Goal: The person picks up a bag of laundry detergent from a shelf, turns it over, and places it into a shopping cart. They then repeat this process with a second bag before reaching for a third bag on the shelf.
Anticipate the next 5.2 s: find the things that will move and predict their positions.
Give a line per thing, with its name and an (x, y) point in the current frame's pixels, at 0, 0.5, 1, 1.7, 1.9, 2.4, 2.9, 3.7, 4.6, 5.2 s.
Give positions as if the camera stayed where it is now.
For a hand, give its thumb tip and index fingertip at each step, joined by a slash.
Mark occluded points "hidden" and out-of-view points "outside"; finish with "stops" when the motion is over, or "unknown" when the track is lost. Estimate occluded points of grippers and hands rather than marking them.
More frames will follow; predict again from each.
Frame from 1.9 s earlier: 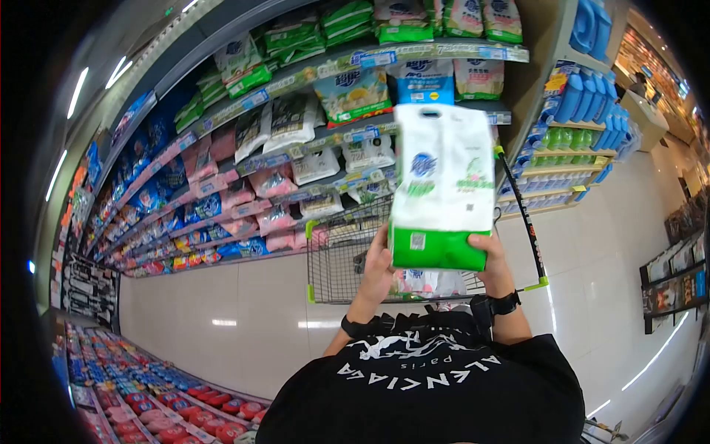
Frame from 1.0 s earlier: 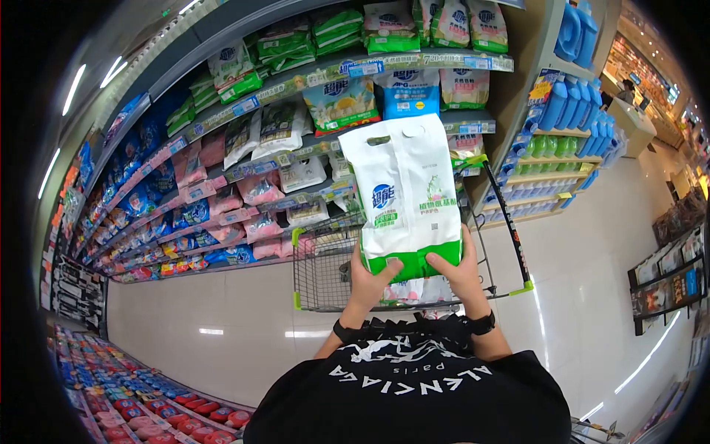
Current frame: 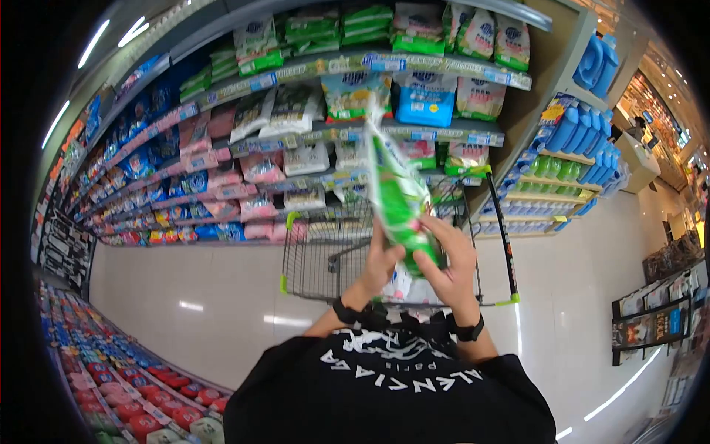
white and green detergent bag: (399, 194) (382, 203) (379, 192) (309, 223) (291, 232) (308, 199) (288, 177) (206, 195) (200, 223) (169, 214)
left hand: (401, 247)/(397, 208) (342, 234)/(382, 225) (345, 242)/(369, 230) (329, 291)/(316, 246) (318, 290)/(310, 260) (305, 251)/(297, 225) (280, 204)/(277, 195) (194, 210)/(210, 217) (183, 234)/(202, 240) (161, 225)/(174, 230)
right hand: (414, 253)/(428, 223) (442, 245)/(455, 225) (432, 248)/(448, 217) (357, 277)/(376, 239) (338, 278)/(353, 243) (327, 237)/(331, 217) (305, 203)/(308, 197) (226, 216)/(239, 209) (232, 243)/(243, 238) (193, 228)/(200, 226)

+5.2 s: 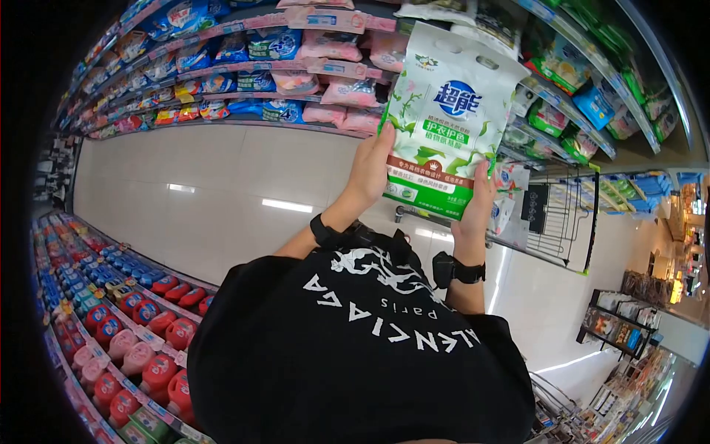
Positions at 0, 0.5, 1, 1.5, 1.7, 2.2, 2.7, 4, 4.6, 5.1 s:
white and green detergent bag: (446, 122) (374, 82) (416, 25) outside outside outside stops
large white and pink soap powder bag: (501, 213) (501, 213) (501, 213) (501, 213) (501, 213) (501, 213) (501, 213) (496, 214) (481, 211) (522, 188)
left hand: (387, 124)/(412, 141) (308, 90)/(331, 99) (393, 45)/(376, 19) outside outside outside (367, 56)/(383, 50) (499, 176)/(493, 175) (494, 196)/(489, 194) (542, 151)/(538, 153)
right hand: (486, 165)/(471, 155) (405, 103)/(389, 103) (438, 50)/(454, 48) outside outside outside (431, 75)/(437, 72) (500, 217)/(498, 225) (492, 218)/(489, 218) (537, 201)/(547, 199)

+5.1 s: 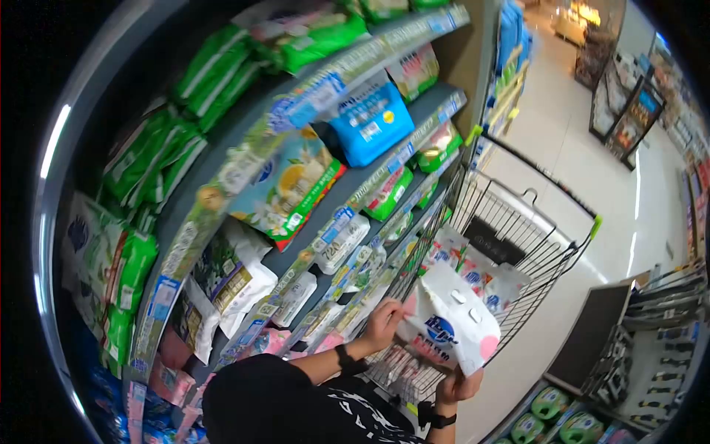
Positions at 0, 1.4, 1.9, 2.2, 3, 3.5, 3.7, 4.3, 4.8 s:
large white and pink soap powder bag: (446, 324) hidden hidden hidden (671, 223) (696, 226) hidden hidden hidden
left hand: (402, 311)/(404, 314) (524, 407)/(535, 390) (596, 424)/(607, 368) (608, 373)/(600, 335) (598, 267)/(582, 248) (603, 286)/(569, 273) (634, 287)/(603, 272) (650, 270)/(634, 255) (659, 262)/(637, 256)
right hand: (460, 366)/(465, 357) (548, 411)/(557, 393) (622, 391)/(623, 382) (640, 372)/(638, 354) (627, 277)/(623, 247) (622, 266)/(613, 243) (634, 246)/(625, 223) (670, 228)/(645, 217) (655, 235)/(638, 224)

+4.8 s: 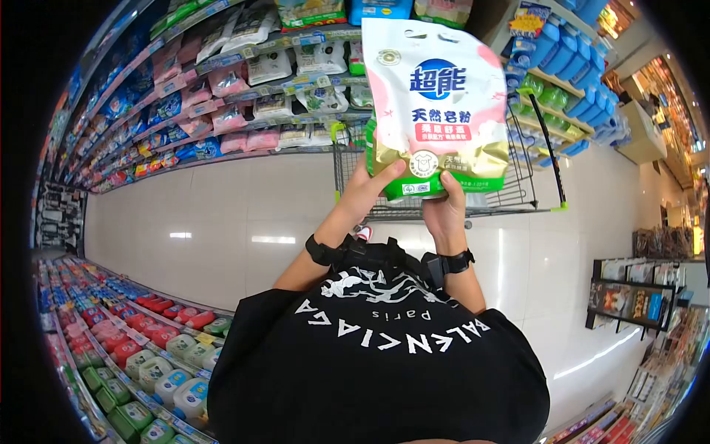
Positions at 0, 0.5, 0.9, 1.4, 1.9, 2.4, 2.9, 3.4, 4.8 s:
large white and pink soap powder bag: (437, 109) (357, 104) (324, 111) (386, 147) (379, 160) (371, 156) (377, 170) (383, 162) (372, 111)
left hand: (401, 164)/(391, 141) (338, 182)/(356, 123) (313, 151)/(326, 117) (336, 152)/(362, 135) (338, 132)/(321, 101) (299, 114)/(304, 103) (338, 93)/(336, 83) (340, 105)/(364, 108) (342, 142)/(345, 131)
right hand: (446, 173)/(441, 153) (402, 165)/(398, 161) (435, 193)/(454, 121) (435, 168)/(412, 156) (438, 173)/(411, 162) (440, 169)/(412, 160) (397, 167)/(379, 165) (380, 165)/(374, 167) (424, 157)/(448, 112)

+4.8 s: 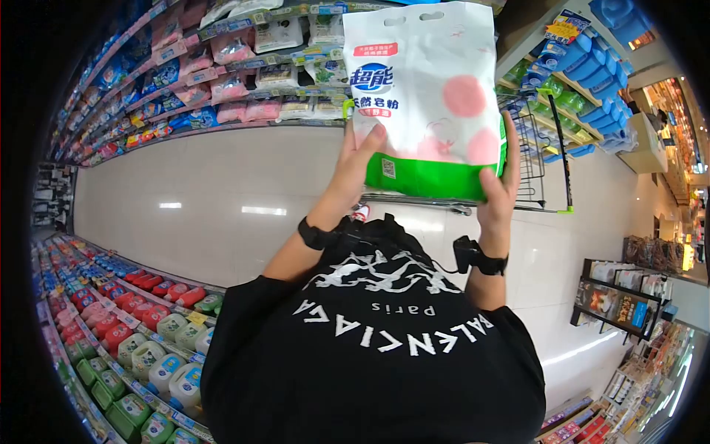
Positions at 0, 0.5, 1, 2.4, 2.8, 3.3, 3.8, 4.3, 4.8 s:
large white and pink soap powder bag: (426, 102) (394, 122) (381, 124) (508, 184) (512, 176) (550, 115) (487, 61) outside outside
left hand: (386, 132)/(382, 116) (367, 141)/(399, 139) (365, 147)/(396, 143) (489, 224)/(486, 194) (482, 200)/(486, 176) (504, 157)/(495, 115) (476, 98)/(461, 73) (465, 24)/(454, 10) (462, 3)/outside
right hand: (485, 167)/(507, 120) (420, 246)/(422, 148) (443, 196)/(444, 138) (507, 222)/(539, 197) (548, 221)/(535, 197) (550, 181)/(551, 157) (507, 103)/(510, 95) (492, 22)/(494, 20) (490, 10)/(493, 10)

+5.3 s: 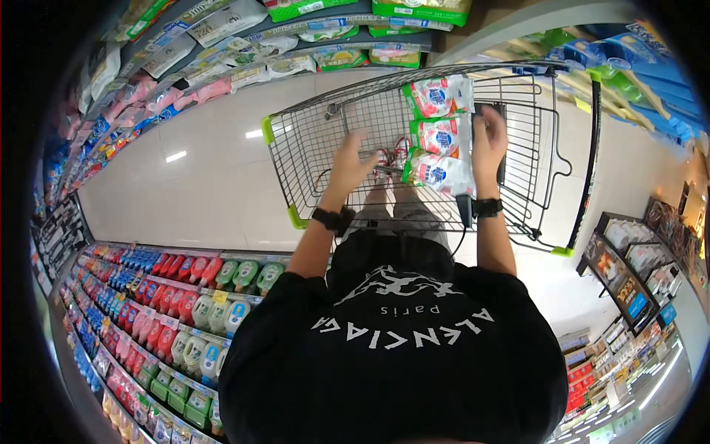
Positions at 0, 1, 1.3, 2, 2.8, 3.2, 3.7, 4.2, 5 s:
small white and pink soap powder bag: (437, 173) (442, 172) (435, 173) (453, 192) (278, 334) (246, 353) (259, 362) (240, 404) (230, 396)
left hand: (379, 157)/(366, 134) (386, 204)/(383, 197) (377, 208)/(375, 201) (356, 208)/(351, 194) (295, 305)/(271, 288) (248, 383)/(232, 356) (267, 385)/(246, 357) (270, 390)/(225, 379) (258, 407)/(241, 390)
right hand: (478, 120)/(483, 110) (453, 178)/(460, 186) (438, 183)/(448, 180) (421, 177)/(425, 178) (296, 408)/(299, 422) (298, 379)/(290, 339) (310, 380)/(304, 350) (279, 398)/(285, 402) (298, 422)/(291, 395)

